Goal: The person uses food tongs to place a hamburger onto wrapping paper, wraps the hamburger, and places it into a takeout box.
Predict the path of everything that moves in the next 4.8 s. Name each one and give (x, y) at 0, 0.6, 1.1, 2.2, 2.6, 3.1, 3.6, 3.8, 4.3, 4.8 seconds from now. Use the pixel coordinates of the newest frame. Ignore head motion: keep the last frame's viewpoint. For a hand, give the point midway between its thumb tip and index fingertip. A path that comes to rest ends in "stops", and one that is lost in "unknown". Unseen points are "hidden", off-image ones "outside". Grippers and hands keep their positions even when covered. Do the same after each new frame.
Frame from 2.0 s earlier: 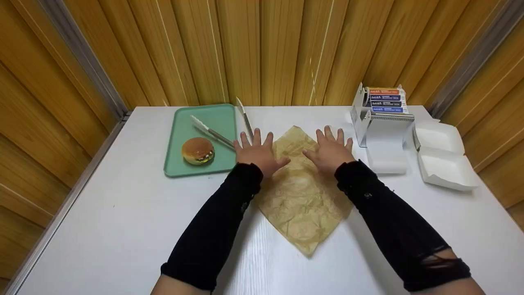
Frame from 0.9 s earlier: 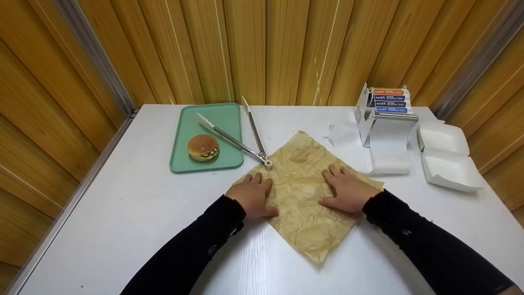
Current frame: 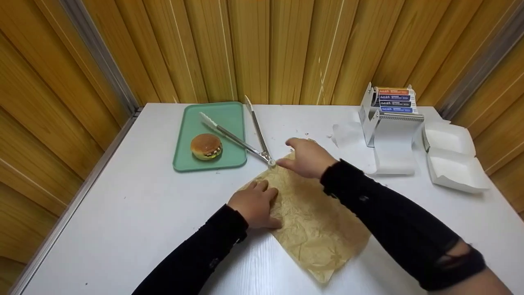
metal tongs with white tips: (237, 141) (233, 138) (235, 136) (229, 154) (232, 158) (249, 151) (297, 150) (319, 159) (343, 174) (345, 180)
hamburger: (206, 147) (206, 147) (206, 147) (206, 147) (206, 146) (219, 137) (265, 133) (284, 140) (307, 154) (309, 160)
brown wrapping paper: (313, 209) (319, 186) stops
left hand: (283, 211) (284, 209) (283, 208) (282, 205) (282, 203) (282, 202) (281, 197) (280, 193) (279, 189) (279, 188)
right hand: (288, 156) (258, 148) (265, 145) (260, 157) (261, 161) (277, 157) (327, 159) (350, 168) (377, 184) (376, 188)

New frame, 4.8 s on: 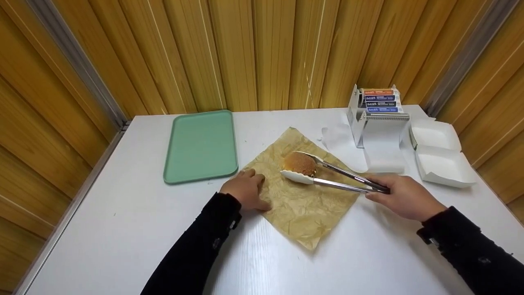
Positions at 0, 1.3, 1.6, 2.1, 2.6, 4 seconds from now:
metal tongs with white tips: (334, 184) (274, 153) (272, 155) (262, 136) (196, 138) (187, 149)
left hand: (272, 195) (303, 175) (300, 175) (274, 164) (211, 157) (204, 174)
right hand: (367, 189) (310, 173) (300, 180) (303, 181) (334, 180) (340, 202)

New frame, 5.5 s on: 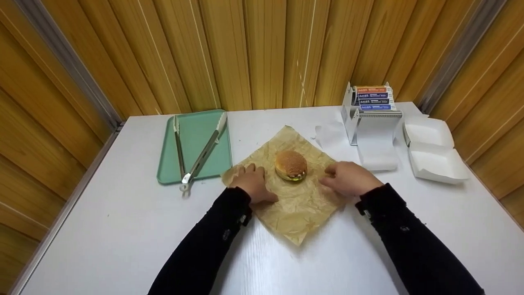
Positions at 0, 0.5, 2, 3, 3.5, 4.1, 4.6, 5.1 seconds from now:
brown wrapping paper: (292, 187) (292, 187) (293, 189) (293, 192) (293, 193) (293, 194) (292, 194) (295, 198)
left hand: (275, 187) (275, 188) (275, 188) (275, 187) (274, 187) (275, 187) (273, 189) (295, 178)
right hand: (326, 180) (311, 139) (299, 136) (301, 155) (300, 167) (297, 175) (297, 179) (299, 181)

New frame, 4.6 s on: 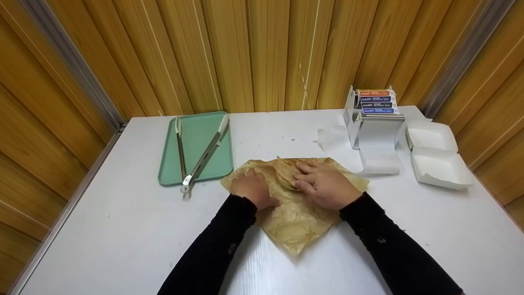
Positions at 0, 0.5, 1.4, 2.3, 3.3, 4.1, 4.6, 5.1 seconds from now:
left hand: (274, 192) (297, 181) (302, 191) (299, 189) (294, 184) (294, 170) (294, 167) (293, 164)
right hand: (298, 182) (300, 184) (301, 187) (308, 242) (310, 182) (303, 171) (297, 177) (293, 184)

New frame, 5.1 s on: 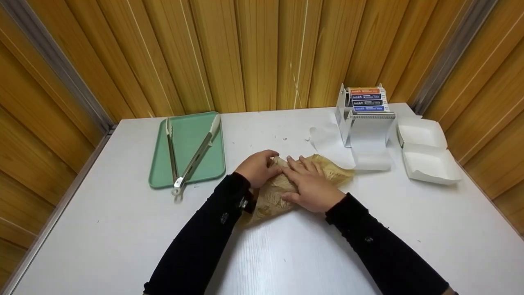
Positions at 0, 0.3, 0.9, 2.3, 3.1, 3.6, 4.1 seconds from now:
brown wrapping paper: (281, 188) (282, 188) (285, 189) (293, 190) (296, 192) (292, 190) (288, 188)
left hand: (285, 164) (286, 165) (285, 163) (292, 191) (296, 194) (295, 190) (287, 188)

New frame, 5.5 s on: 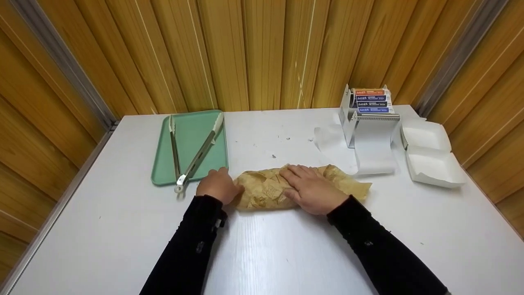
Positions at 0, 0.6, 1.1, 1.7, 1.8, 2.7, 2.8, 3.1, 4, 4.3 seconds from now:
brown wrapping paper: (282, 188) (281, 187) (281, 187) (278, 184) (277, 184) (274, 184) (274, 184) (279, 184) (296, 182) (296, 183)
left hand: (238, 182) (239, 181) (249, 165) (257, 187) (257, 187) (271, 159) (269, 157) (283, 170) (294, 174) (294, 177)

